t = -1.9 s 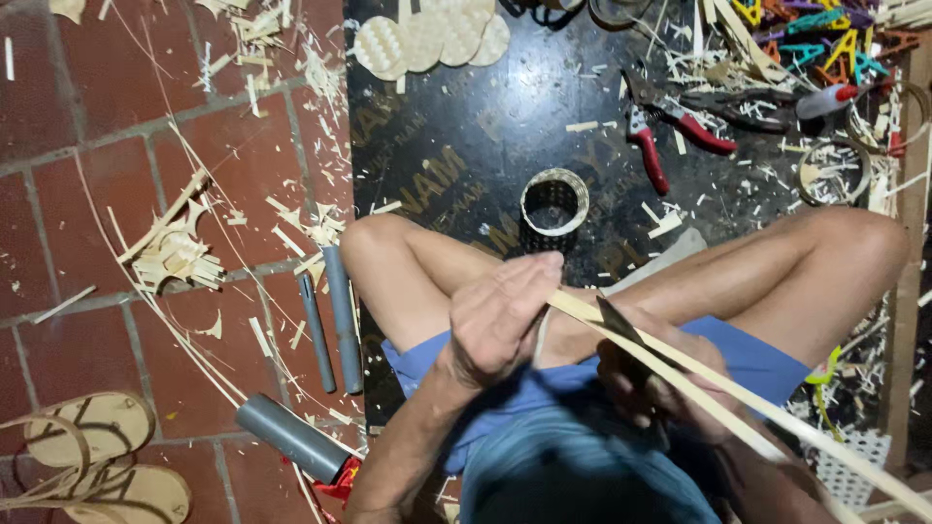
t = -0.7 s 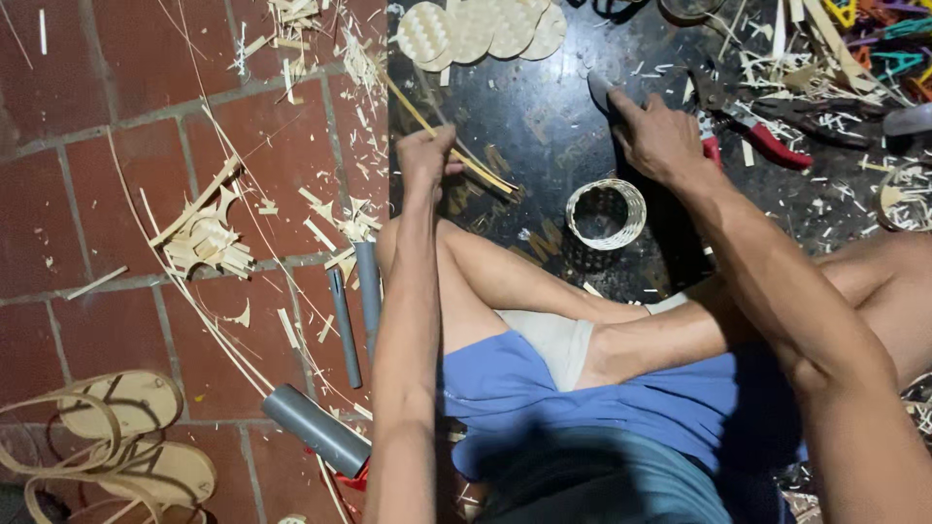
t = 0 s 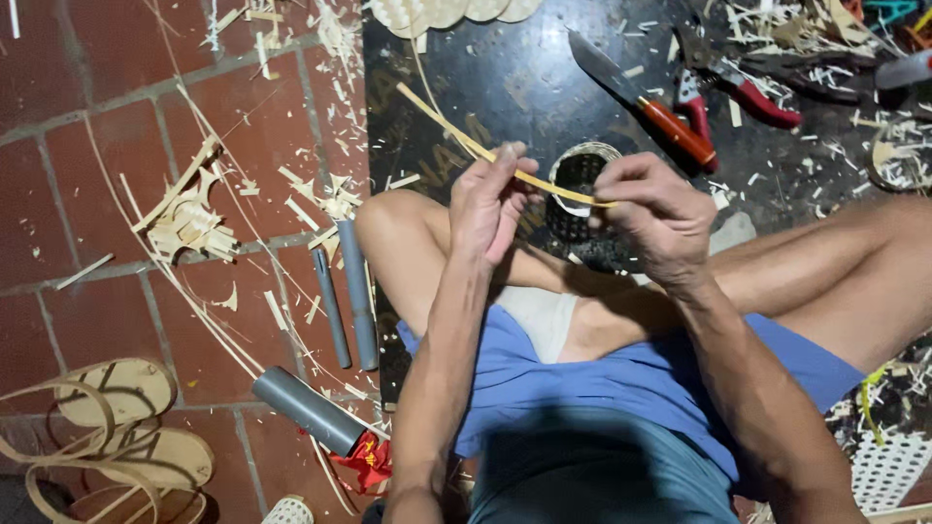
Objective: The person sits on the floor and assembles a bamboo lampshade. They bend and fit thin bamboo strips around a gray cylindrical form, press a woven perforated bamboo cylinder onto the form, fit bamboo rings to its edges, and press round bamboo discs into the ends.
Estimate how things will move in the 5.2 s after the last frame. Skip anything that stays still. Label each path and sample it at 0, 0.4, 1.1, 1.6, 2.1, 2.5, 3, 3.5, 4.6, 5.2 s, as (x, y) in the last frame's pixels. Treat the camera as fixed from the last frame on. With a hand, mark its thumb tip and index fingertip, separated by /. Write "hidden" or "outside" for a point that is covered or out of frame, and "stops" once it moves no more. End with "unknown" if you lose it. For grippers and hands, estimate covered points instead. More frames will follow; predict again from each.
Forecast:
yellow bamboo strip: (498, 162) (572, 211) (575, 329) (774, 248) (764, 251) (677, 245) (615, 156) (604, 155) (601, 159) (599, 162)
thin pale bamboo strip: (433, 99) (441, 117) stops
woven perforated bamboo cylinder: (587, 182) (587, 182) (587, 182) (596, 209) (611, 185) (609, 182) (609, 182) (601, 184) stops
left hand: (504, 152)/(522, 148) (504, 177)/(520, 167) (601, 304)/(610, 316) (555, 192)/(553, 184) (604, 174)/(622, 152) (508, 246)/(517, 221) (593, 243)/(595, 230) (589, 219)/(598, 210) (596, 215)/(591, 210) (570, 230)/(584, 217)
right hand: (612, 205)/(604, 197) (727, 231)/(706, 231) (692, 266)/(669, 259) outside/(921, 265) (917, 256)/(898, 263) (829, 217)/(805, 221) (646, 242)/(630, 224) (626, 239)/(617, 225) (617, 239)/(612, 225) (616, 243)/(612, 229)

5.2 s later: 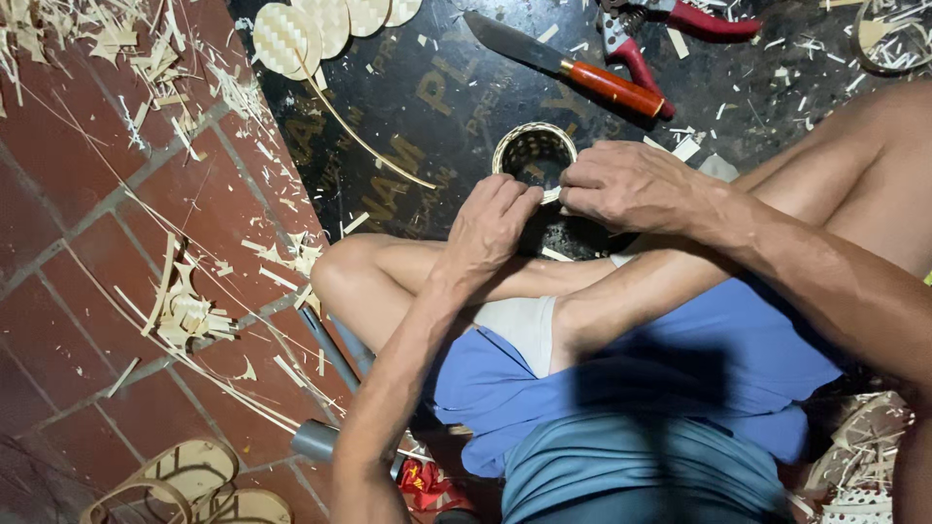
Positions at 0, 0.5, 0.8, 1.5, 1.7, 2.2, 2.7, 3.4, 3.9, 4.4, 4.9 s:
yellow bamboo strip: (534, 128) (540, 132) (538, 135) (538, 132) (539, 129) (538, 125) (535, 153) (535, 383) (542, 392) (553, 396) (567, 419)
woven perforated bamboo cylinder: (534, 163) (539, 166) (537, 169) (537, 167) (537, 165) (538, 161) (534, 184) (485, 351) (496, 356) (540, 358) (549, 382)
left hand: (527, 211)/(537, 193) (526, 213)/(537, 190) (524, 218)/(538, 196) (527, 217)/(541, 193) (530, 216)/(542, 198) (533, 214)/(540, 206) (530, 237)/(536, 222) (515, 423)/(518, 388) (523, 416)/(526, 396) (546, 448)/(536, 447) (542, 475)/(531, 475)
right hand: (578, 212)/(570, 198) (587, 225)/(576, 212) (580, 228)/(572, 215) (575, 218)/(569, 204) (567, 211)/(563, 198) (548, 192)/(553, 183) (573, 217)/(565, 211) (579, 393)/(556, 360) (598, 400)/(563, 374) (601, 425)/(594, 387) (615, 429)/(610, 412)

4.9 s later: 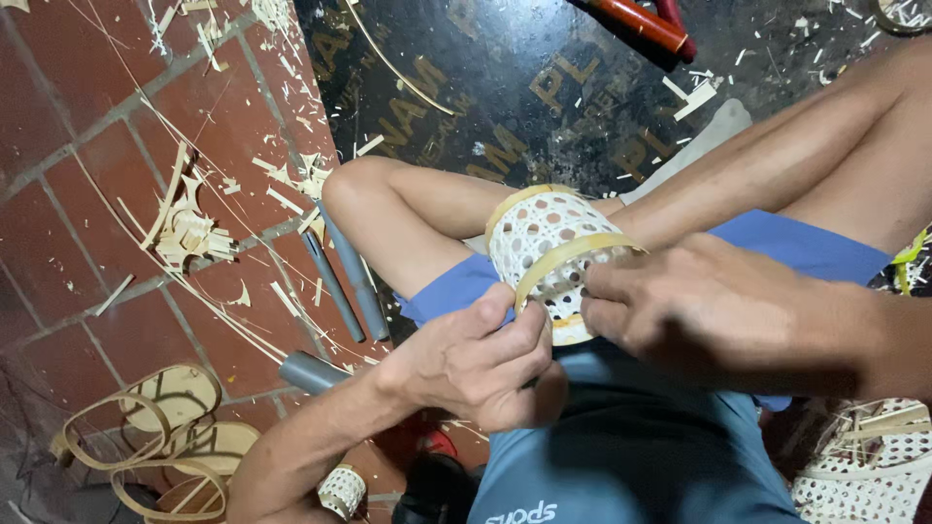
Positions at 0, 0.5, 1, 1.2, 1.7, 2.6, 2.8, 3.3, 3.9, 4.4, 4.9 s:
yellow bamboo strip: (569, 320) (565, 312) (558, 325) (562, 330) (559, 322) (542, 315) (547, 318) (555, 326) (550, 319) (534, 299) (525, 218)
woven perforated bamboo cylinder: (561, 259) (547, 255) (549, 261) (550, 268) (544, 259) (531, 253) (534, 255) (545, 262) (541, 259) (533, 236) (532, 250)
left hand: (540, 367)/(530, 362) (519, 375)/(514, 356) (532, 356)/(537, 335) (530, 354)/(531, 336) (521, 342)/(526, 325) (516, 331)/(516, 324) (515, 335)/(512, 325) (511, 343)/(519, 330) (508, 328)/(520, 327) (523, 318)/(518, 303) (524, 299)/(520, 288)
right hand: (614, 334)/(610, 323) (671, 354)/(664, 319) (614, 332)/(592, 315) (613, 339)/(600, 323) (598, 319)/(605, 320) (595, 321)/(572, 295) (613, 332)/(587, 312) (651, 289)/(606, 293) (636, 272)/(603, 282) (585, 314)/(566, 290) (567, 309)/(562, 304)

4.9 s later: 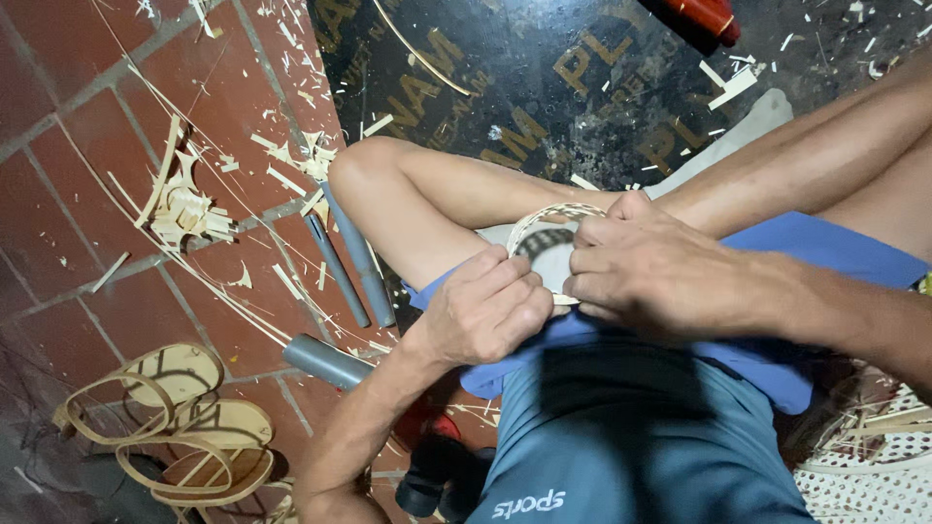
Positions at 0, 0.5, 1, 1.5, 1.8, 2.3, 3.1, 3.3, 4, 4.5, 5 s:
yellow bamboo strip: (550, 215) (561, 107) (560, 97) (495, 94) (466, 95) (454, 121) (430, 123) (437, 122) (433, 210) (450, 212) (526, 112)
woven perforated bamboo cylinder: (559, 253) (562, 147) (560, 132) (570, 113) (570, 113) (570, 113) (570, 113) (570, 113) (570, 113) (539, 115) (582, 66)
red-handled pruning shears: outside outside outside outside outside (779, 44) (648, 219) (716, 103) outside stops
left hand: (546, 303)/(544, 292) (544, 191)/(549, 175) (569, 188)/(568, 178) (579, 162)/(585, 143) (527, 139)/(528, 127) (546, 159)/(543, 150) (557, 177)/(549, 169) (523, 179)/(514, 170) (353, 261)/(375, 254) (394, 231)/(409, 225) (526, 112)/(532, 114)
right hand: (590, 313)/(585, 306) (602, 196)/(589, 172) (628, 138)/(625, 120) outside outside (718, 97)/(736, 5) (640, 232)/(631, 182) (687, 142)/(686, 79) (576, 94)/(538, 44) (576, 74)/(578, 69) (619, 90)/(625, 92)

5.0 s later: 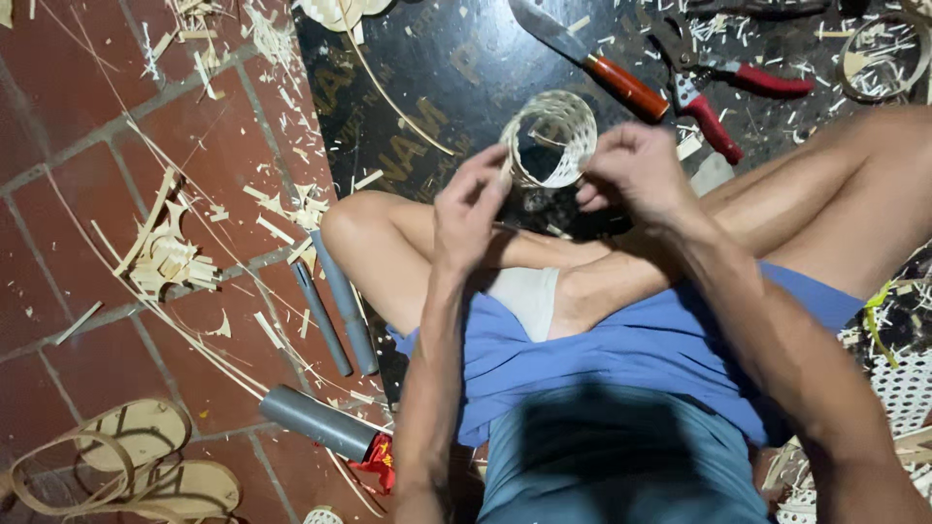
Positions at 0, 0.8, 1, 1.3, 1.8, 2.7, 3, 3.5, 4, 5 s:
yellow bamboo strip: (504, 175) (476, 140) (418, 181) (495, 240) (554, 169) (540, 128) (538, 131) (535, 136) (517, 199) (514, 227)
woven perforated bamboo cylinder: (550, 140) (540, 150) (545, 150) (545, 150) (545, 150) (545, 153) (542, 157) (538, 162) (516, 219) (519, 247)
left hand: (504, 175)/(509, 177) (476, 133)/(486, 141) (406, 198)/(412, 194) (332, 312)/(352, 302) (527, 281)/(527, 267) (540, 192)/(540, 187) (534, 187)/(535, 191) (524, 213)/(536, 197) (494, 281)/(511, 255) (501, 311)/(519, 286)
right hand: (583, 157)/(589, 159) (565, 184)/(566, 175) (558, 189)/(557, 174) (677, 145)/(636, 128) (633, 231)/(613, 211) (579, 205)/(571, 193) (573, 203)/(573, 196) (570, 205)/(569, 196) (557, 300)/(546, 277) (542, 319)/(541, 288)

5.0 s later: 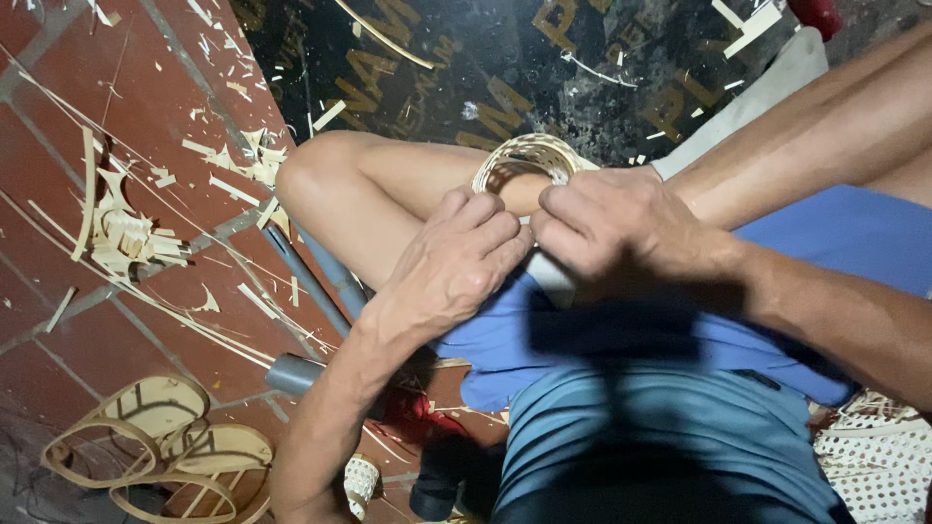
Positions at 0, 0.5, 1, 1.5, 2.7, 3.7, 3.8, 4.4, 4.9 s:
yellow bamboo strip: (520, 150) (528, 172) (503, 277) (486, 270) (570, 241) (528, 294) (527, 282) (550, 289) (560, 267)
woven perforated bamboo cylinder: (530, 183) (528, 192) (511, 220) (490, 219) (536, 192) (459, 226) (447, 218) (491, 239) (519, 226)
left hand: (512, 265)/(532, 229) (514, 284)/(529, 259) (488, 295)/(496, 280) (463, 290)/(461, 277) (546, 285)/(558, 270) (467, 330)/(473, 302) (449, 335)/(457, 311) (503, 360)/(511, 329) (544, 310)/(529, 312)
right hand: (564, 267)/(562, 230) (578, 276)/(555, 253) (548, 297)/(562, 296) (539, 274)/(522, 211) (609, 246)/(593, 226) (589, 298)/(586, 282) (593, 279)/(590, 252) (651, 305)/(591, 266) (607, 272)/(594, 263)

